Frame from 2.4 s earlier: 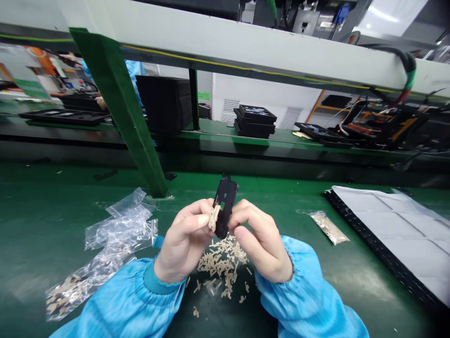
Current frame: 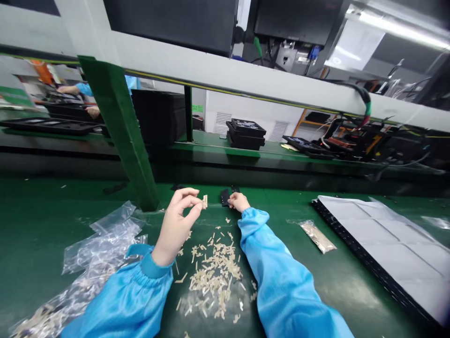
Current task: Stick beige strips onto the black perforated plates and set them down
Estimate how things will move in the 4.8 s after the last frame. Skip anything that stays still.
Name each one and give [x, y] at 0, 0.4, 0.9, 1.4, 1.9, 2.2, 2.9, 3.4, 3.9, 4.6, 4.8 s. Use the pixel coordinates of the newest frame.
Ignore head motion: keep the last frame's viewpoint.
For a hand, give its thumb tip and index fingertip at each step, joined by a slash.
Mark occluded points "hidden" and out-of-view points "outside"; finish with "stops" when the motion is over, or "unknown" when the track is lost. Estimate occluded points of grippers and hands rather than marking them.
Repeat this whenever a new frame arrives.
black perforated plate: [226, 197] [243, 192] stops
black perforated plate: [235, 188] [227, 185] [217, 182] [213, 191] [212, 194] [213, 195] [215, 196] [218, 195] [220, 199] [214, 196] [215, 197]
small bunch of beige strips: [205, 202] [203, 201] [210, 203] [214, 205] [215, 210] [216, 211] [216, 212] [214, 210] [215, 215] [208, 208] [210, 209]
left hand: [202, 203]/[203, 209] [200, 201]/[202, 210] [208, 202]/[210, 209] [213, 210]/[216, 216] [213, 213]/[217, 219] [213, 214]/[217, 219] [213, 215]/[216, 221] [208, 213]/[211, 220] [210, 216]/[214, 224] [203, 208]/[204, 220] [205, 210]/[205, 221]
right hand: [226, 196]/[227, 195] [230, 189]/[233, 186] [223, 182]/[222, 185] [219, 210]/[215, 211] [220, 211]/[215, 215] [220, 212]/[215, 215] [220, 212]/[215, 216] [229, 215]/[217, 218] [219, 217]/[219, 223] [221, 223]/[216, 224] [226, 221]/[213, 221]

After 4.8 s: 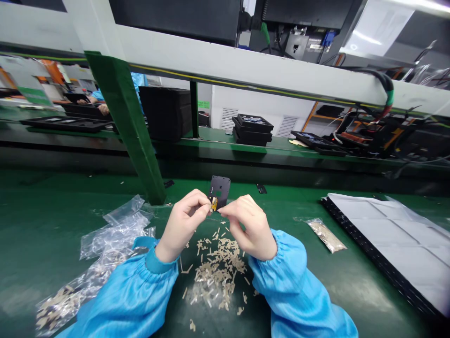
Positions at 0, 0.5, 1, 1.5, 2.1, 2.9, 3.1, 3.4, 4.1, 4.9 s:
black perforated plate: [219, 192] [220, 193] [221, 195] [227, 198] [217, 192] [221, 195] [222, 196] [224, 199] [219, 196] [218, 199]
small bunch of beige strips: [214, 204] [214, 205] [214, 206] [219, 213] [215, 207] [223, 216] [223, 216] [222, 216] [217, 214] [212, 219]
left hand: [209, 205]/[209, 216] [210, 205]/[210, 217] [210, 206]/[210, 217] [215, 213]/[213, 225] [211, 208]/[214, 218] [217, 218]/[223, 221] [216, 218]/[222, 222] [215, 218]/[222, 223] [209, 215]/[215, 223] [206, 219]/[211, 231]
right hand: [230, 216]/[217, 216] [226, 221]/[218, 223] [236, 217]/[221, 220] [229, 215]/[220, 219] [236, 203]/[237, 209] [233, 207]/[236, 212] [233, 208]/[236, 213] [231, 208]/[236, 212] [235, 207]/[230, 212] [234, 216]/[237, 224]

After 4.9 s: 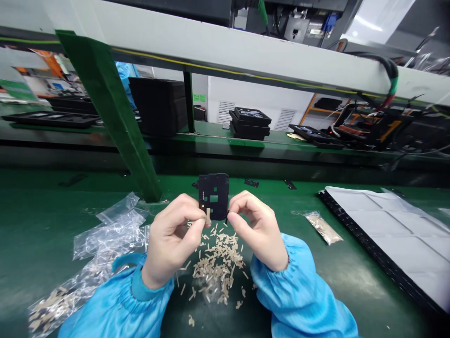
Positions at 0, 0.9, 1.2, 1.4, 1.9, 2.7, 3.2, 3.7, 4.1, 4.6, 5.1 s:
black perforated plate: [214, 196] [218, 202] [221, 205] [223, 207] [222, 209] [225, 209] [225, 216] [217, 203] [214, 201] [212, 198] [255, 181]
small bunch of beige strips: [208, 217] [207, 219] [207, 216] [208, 218] [210, 220] [214, 220] [209, 226] [212, 223] [213, 223] [208, 214] [199, 190]
left hand: [201, 217]/[207, 229] [203, 219]/[205, 229] [205, 217]/[205, 231] [209, 216]/[205, 230] [212, 217]/[207, 228] [214, 218]/[210, 230] [208, 225]/[205, 240] [207, 225]/[210, 239] [207, 226]/[212, 239] [203, 218]/[207, 231] [197, 192]/[198, 199]
right hand: [231, 214]/[234, 222] [226, 221]/[234, 227] [224, 232]/[230, 238] [224, 232]/[234, 245] [226, 232]/[230, 243] [211, 229]/[219, 225] [219, 257]/[227, 259] [232, 218]/[236, 234] [227, 214]/[232, 229] [219, 225]/[226, 229] [254, 187]/[257, 186]

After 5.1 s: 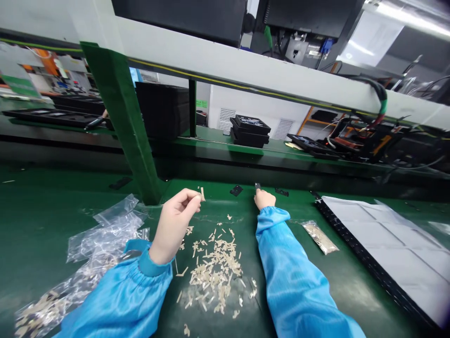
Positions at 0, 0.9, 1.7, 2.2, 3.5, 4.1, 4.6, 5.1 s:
black perforated plate: [257, 188] [308, 200] stops
black perforated plate: [236, 191] hidden [246, 187] [229, 182] [217, 203] stops
small bunch of beige strips: [202, 194] [212, 200] [215, 200] [216, 200] [220, 213] [220, 214] [220, 215] [217, 210]
left hand: [200, 196]/[201, 203] [211, 201]/[212, 208] [213, 202]/[215, 209] [216, 202]/[216, 206] [216, 214]/[219, 220] [215, 214]/[217, 222] [216, 214]/[217, 223] [211, 212]/[215, 219]
right hand: [253, 193]/[255, 193] [242, 190]/[246, 186] [249, 188]/[252, 186] [240, 178]/[240, 181] [223, 215]/[218, 215] [224, 212]/[218, 216] [225, 213]/[219, 218] [233, 215]/[222, 217]

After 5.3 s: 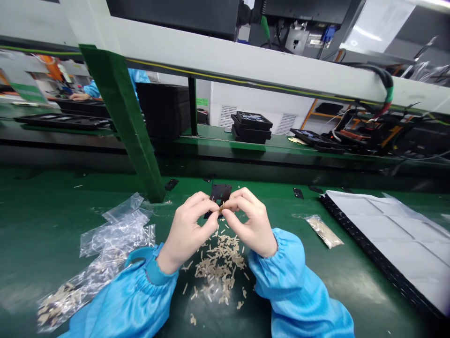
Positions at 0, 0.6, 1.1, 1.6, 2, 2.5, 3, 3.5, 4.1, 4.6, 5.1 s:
black perforated plate: [219, 196] [213, 197] [216, 205] [207, 191] [210, 193] [214, 196] [213, 195] [212, 196] [214, 196] [215, 197] [218, 201]
small bunch of beige strips: [221, 208] [215, 203] [218, 209] [214, 198] [219, 203] [221, 206] [219, 206] [216, 205] [215, 206] [212, 206] [209, 210]
left hand: [215, 210]/[219, 218] [211, 203]/[212, 214] [215, 207]/[213, 220] [210, 202]/[214, 208] [212, 207]/[218, 210] [214, 210]/[219, 213] [212, 210]/[218, 214] [210, 209]/[214, 216] [209, 209]/[214, 217] [208, 208]/[211, 217] [207, 213]/[208, 222]
right hand: [226, 209]/[223, 212] [230, 204]/[233, 215] [227, 209]/[221, 214] [230, 203]/[232, 208] [227, 207]/[230, 212] [224, 209]/[229, 212] [223, 209]/[228, 213] [225, 211]/[228, 214] [227, 213]/[229, 215] [226, 215]/[229, 217] [226, 216]/[230, 219]

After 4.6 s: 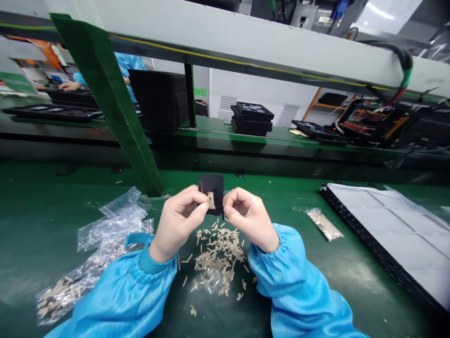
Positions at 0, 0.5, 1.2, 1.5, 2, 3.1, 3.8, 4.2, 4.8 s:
black perforated plate: [212, 193] [215, 197] [213, 204] [211, 203] [215, 205] [252, 175] [253, 179] stops
black perforated plate: [171, 178] [171, 178] [171, 178] [171, 178] [171, 178] [171, 178] [216, 174] hidden [204, 195]
small bunch of beige strips: [211, 201] [208, 205] [210, 206] [211, 205] [213, 207] [182, 177] [205, 184] [213, 192] [218, 201]
left hand: [206, 203]/[209, 212] [206, 208]/[207, 217] [211, 208]/[207, 219] [213, 206]/[209, 216] [215, 208]/[211, 218] [187, 182]/[186, 185] [205, 187]/[208, 192] [213, 195]/[215, 204] [216, 205]/[219, 211]
right hand: [225, 210]/[228, 213] [225, 211]/[229, 214] [223, 223]/[228, 230] [225, 224]/[226, 224] [212, 237]/[221, 221] [249, 181]/[250, 183] [222, 174]/[221, 176] [219, 198]/[219, 200] [223, 203]/[218, 206]

